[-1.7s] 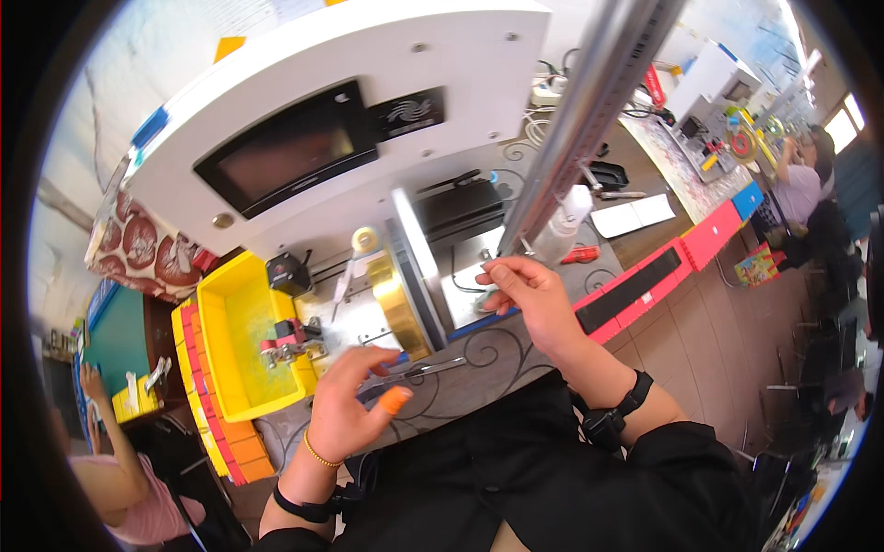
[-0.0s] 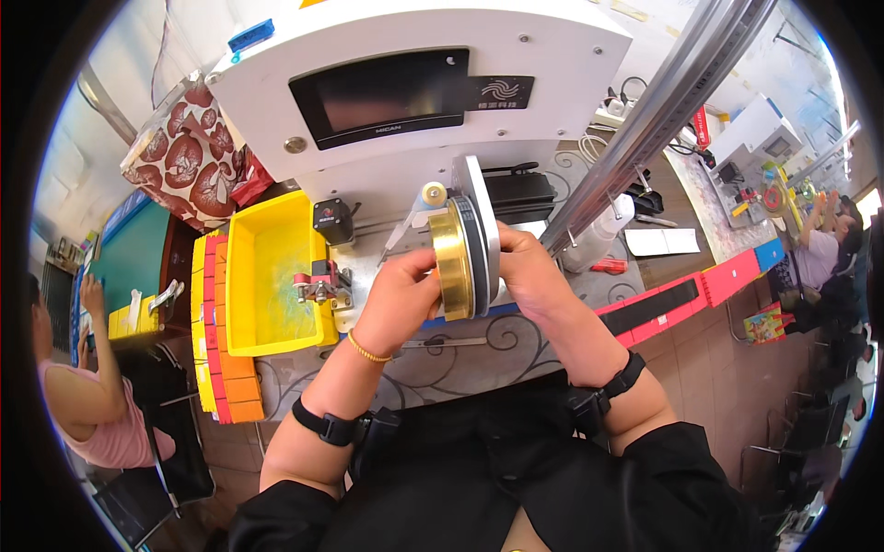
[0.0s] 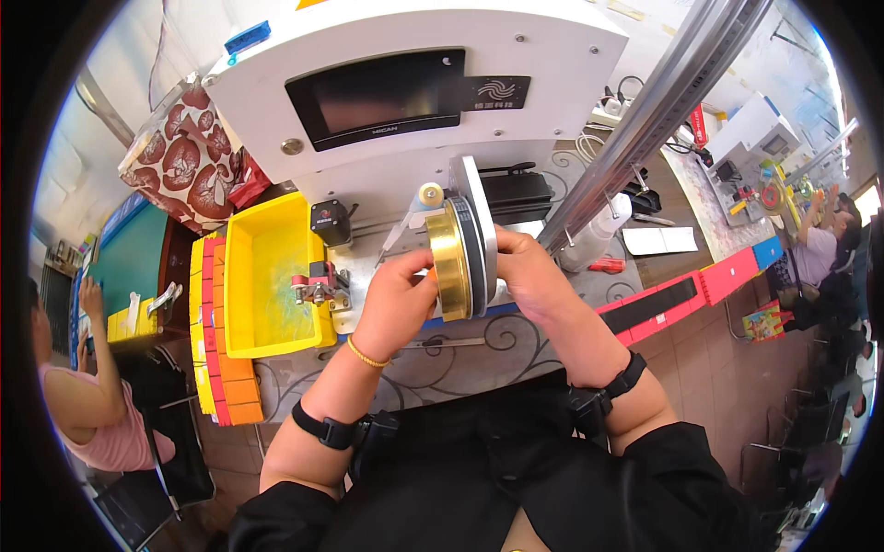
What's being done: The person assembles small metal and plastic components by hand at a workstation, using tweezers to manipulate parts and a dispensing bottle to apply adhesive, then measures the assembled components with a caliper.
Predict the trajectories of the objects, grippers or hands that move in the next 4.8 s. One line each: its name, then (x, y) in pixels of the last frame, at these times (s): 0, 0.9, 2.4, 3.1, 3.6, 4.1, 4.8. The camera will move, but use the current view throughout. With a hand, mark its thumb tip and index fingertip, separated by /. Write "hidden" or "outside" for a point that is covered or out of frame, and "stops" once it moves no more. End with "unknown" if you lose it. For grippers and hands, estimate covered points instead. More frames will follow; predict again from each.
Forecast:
left hand: (443, 275)/(452, 266) (340, 321)/(334, 313) (395, 280)/(408, 263) (381, 258)/(393, 254) (348, 296)/(375, 286) (320, 297)/(329, 302) (312, 305)/(315, 311)
right hand: (466, 248)/(451, 246) (371, 282)/(373, 277) (391, 250)/(392, 245) (401, 271)/(391, 247) (370, 305)/(371, 302) (479, 359)/(474, 352) (494, 346)/(497, 340)

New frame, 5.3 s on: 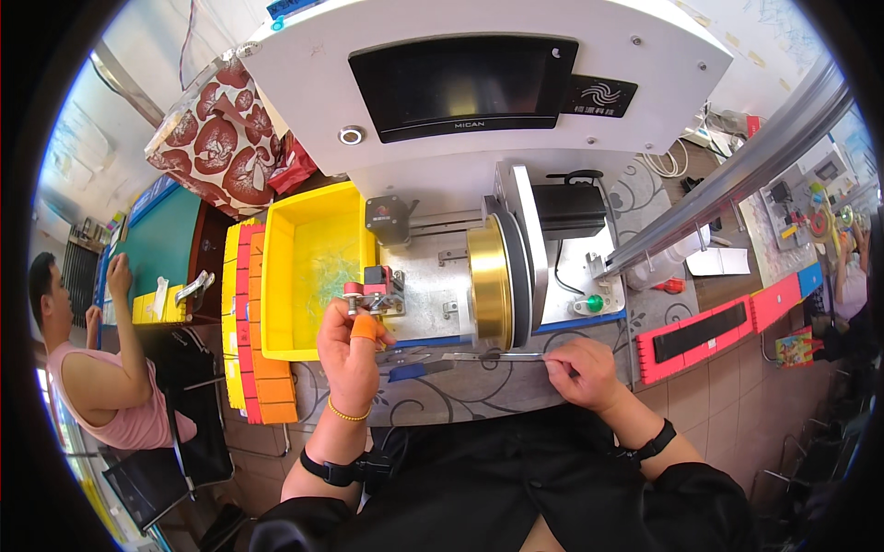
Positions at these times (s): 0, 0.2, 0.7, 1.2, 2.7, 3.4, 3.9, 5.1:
small white squeeze bottle: (695, 240) (695, 240) (695, 240) (695, 240) (695, 240) (779, 267) (472, 219) (393, 254)
left hand: (365, 312)/(360, 320) (366, 311)/(361, 320) (366, 312)/(362, 319) (361, 313)/(362, 319) (361, 314)/(362, 323) (368, 317)/(374, 314) (406, 326)/(399, 317) (411, 328)/(402, 323)
right hand: (548, 361)/(553, 359) (548, 360)/(552, 357) (550, 357)/(552, 355) (550, 357)/(553, 356) (703, 259)/(716, 244) (790, 270)/(783, 252) (540, 198)/(512, 172) (442, 273)/(457, 209)

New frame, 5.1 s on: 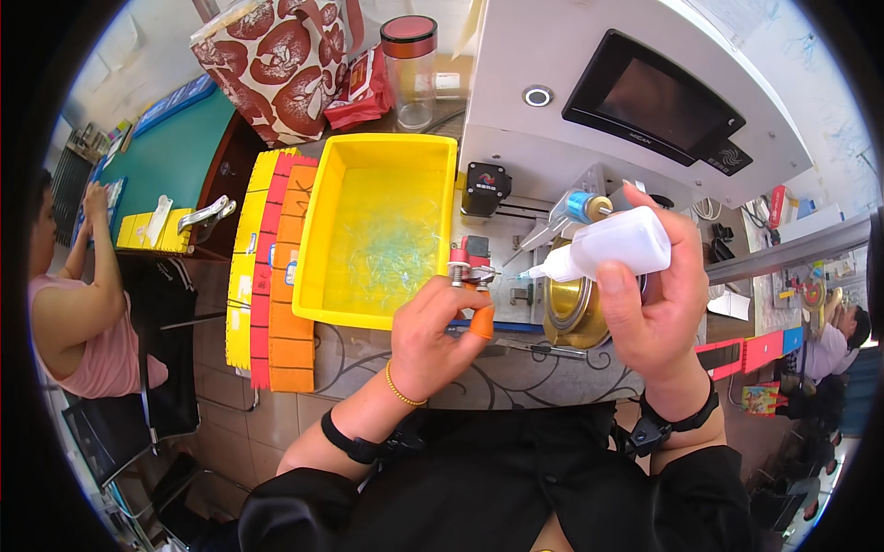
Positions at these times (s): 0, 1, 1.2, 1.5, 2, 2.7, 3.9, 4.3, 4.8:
small white squeeze bottle: (612, 247) (592, 199) (606, 215) (600, 243) (598, 243) (620, 247) (791, 342) (746, 284) (731, 284)
metal tweezers: (555, 351) (555, 351) (555, 351) (555, 351) (555, 351) (555, 351) (555, 351) (555, 351) (525, 348)
right hand: (594, 269)/(623, 214) (592, 207)/(593, 183) (598, 232)/(610, 194) (582, 264)/(611, 218) (580, 264)/(609, 217) (603, 264)/(629, 224) (790, 354)/(792, 329) (742, 288)/(756, 279) (540, 373)/(546, 354)

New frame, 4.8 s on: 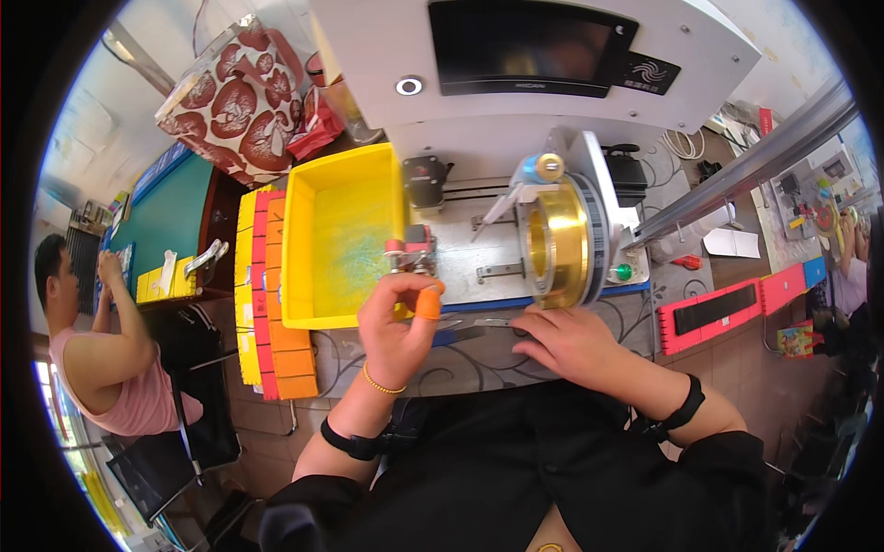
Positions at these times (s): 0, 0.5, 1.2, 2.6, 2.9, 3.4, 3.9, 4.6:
metal tweezers: (506, 324) (522, 324) (518, 361) (514, 320) (506, 317) stops
left hand: (435, 290)/(427, 286) (433, 227)/(429, 222) (444, 222)/(443, 223) (342, 218)/(350, 217) (312, 227)/(313, 216) (412, 274)/(421, 234) (409, 279)/(401, 228) (698, 240)/(688, 216)
right hand: (525, 347)/(528, 327) (539, 340)/(539, 322) (509, 360)/(506, 350) (510, 334)/(521, 316) (493, 383)/(498, 360) (462, 258)/(459, 242) (577, 288)/(587, 279) (726, 201)/(721, 189)

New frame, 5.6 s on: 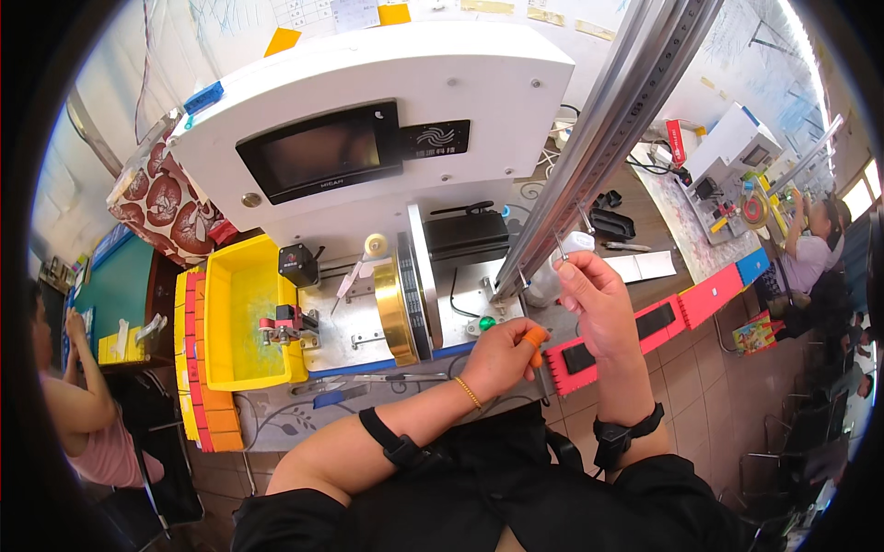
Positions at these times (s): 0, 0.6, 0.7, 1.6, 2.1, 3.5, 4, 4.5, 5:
left hand: (541, 332)/(547, 341) (538, 421)/(555, 385) (537, 418)/(555, 383) (560, 398)/(584, 362) (560, 396)/(583, 363) (562, 394)/(586, 361) (561, 392)/(585, 360) (560, 398)/(584, 362) (586, 389)/(599, 355)
right hand: (562, 267)/(556, 268) (735, 367)/(727, 383) (750, 382)/(740, 396) (657, 342)/(659, 347) (655, 345)/(659, 348) (639, 355)/(643, 355) (632, 358)/(637, 357) (650, 377)/(651, 378) (646, 467)/(646, 465)

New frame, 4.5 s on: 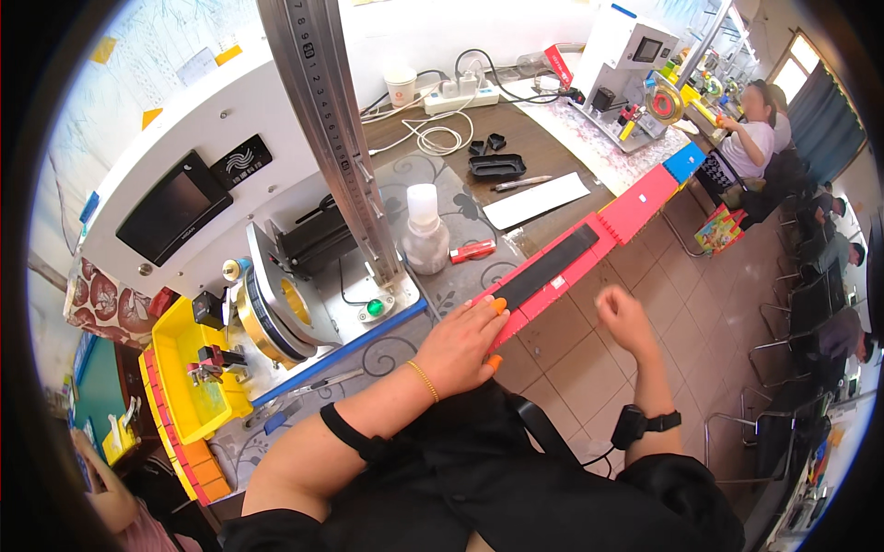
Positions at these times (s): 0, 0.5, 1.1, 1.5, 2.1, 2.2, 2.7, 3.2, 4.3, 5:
left hand: (494, 359)/(505, 314) (505, 343)/(510, 303) (396, 256)/(429, 258) (394, 282)/(423, 287) (407, 330)/(426, 340) (402, 337)/(422, 345) (316, 405)/(344, 411) (282, 337)/(298, 316) (253, 390)/(247, 388) (271, 393)/(263, 392)
right hand: (599, 307)/(600, 307) (595, 412)/(596, 410) (407, 157)/(411, 167) (404, 165)/(408, 173) (413, 204)/(414, 212) (423, 209)/(418, 212) (407, 261)/(399, 264) (322, 305)/(323, 306) (257, 388)/(260, 376) (226, 355)/(232, 348)

